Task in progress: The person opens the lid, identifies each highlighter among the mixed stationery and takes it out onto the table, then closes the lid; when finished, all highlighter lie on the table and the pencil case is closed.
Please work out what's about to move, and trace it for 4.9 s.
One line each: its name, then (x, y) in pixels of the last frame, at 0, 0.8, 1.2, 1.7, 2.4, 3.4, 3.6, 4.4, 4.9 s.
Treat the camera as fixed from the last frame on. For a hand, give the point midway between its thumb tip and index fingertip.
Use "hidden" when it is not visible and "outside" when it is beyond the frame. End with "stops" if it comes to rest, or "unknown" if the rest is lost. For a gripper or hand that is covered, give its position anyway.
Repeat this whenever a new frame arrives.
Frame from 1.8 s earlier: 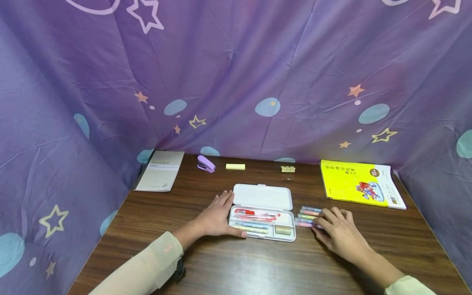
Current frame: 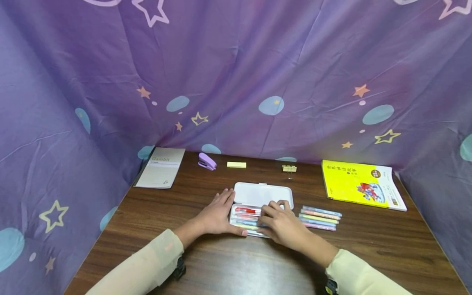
pale yellow highlighter: (249, 227) (249, 227) (248, 223) (248, 220) (269, 216) (315, 223) (316, 226) stops
right hand: (264, 226) (258, 223) (255, 222) (255, 220) (276, 215) (319, 223) (321, 227) stops

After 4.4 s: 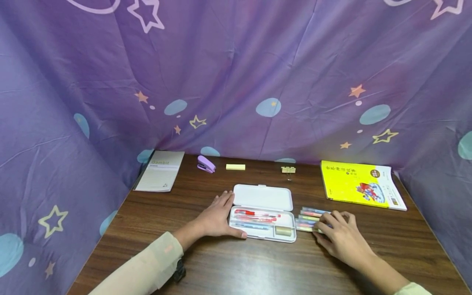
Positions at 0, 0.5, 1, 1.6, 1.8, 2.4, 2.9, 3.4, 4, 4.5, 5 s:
light blue highlighter: (252, 226) (252, 226) (252, 226) (252, 226) (252, 226) (252, 226) (252, 226) (245, 225) (246, 222) (254, 219) (275, 218)
right hand: (320, 229) (320, 228) (317, 224) (283, 221) (273, 223) (262, 227) (258, 226) (255, 226) (257, 222) (265, 219) (286, 218)

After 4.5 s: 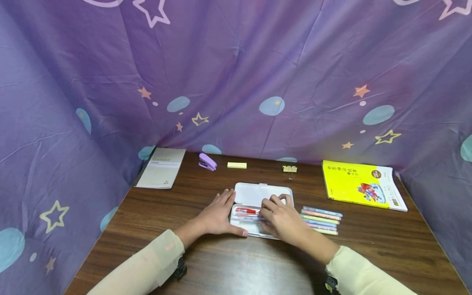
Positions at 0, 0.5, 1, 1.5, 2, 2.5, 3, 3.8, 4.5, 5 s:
light blue highlighter: (257, 218) (279, 217) (315, 212) (326, 206) (328, 207) (333, 210) stops
right hand: (266, 218) (287, 217) (317, 211) (328, 205) (329, 206) (322, 204) (294, 194) (273, 213) (262, 217) (259, 215)

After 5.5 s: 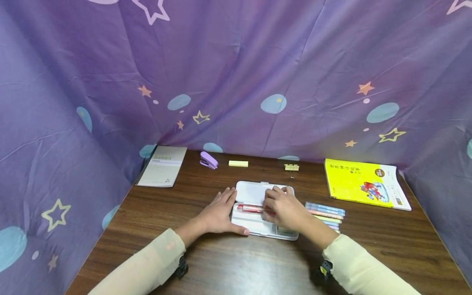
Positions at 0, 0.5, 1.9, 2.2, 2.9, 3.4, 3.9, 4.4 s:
pale orange highlighter: (259, 209) (287, 208) (322, 236) (323, 237) stops
right hand: (270, 210) (297, 210) (328, 235) (326, 234) (295, 189) (288, 184) (293, 187) unknown

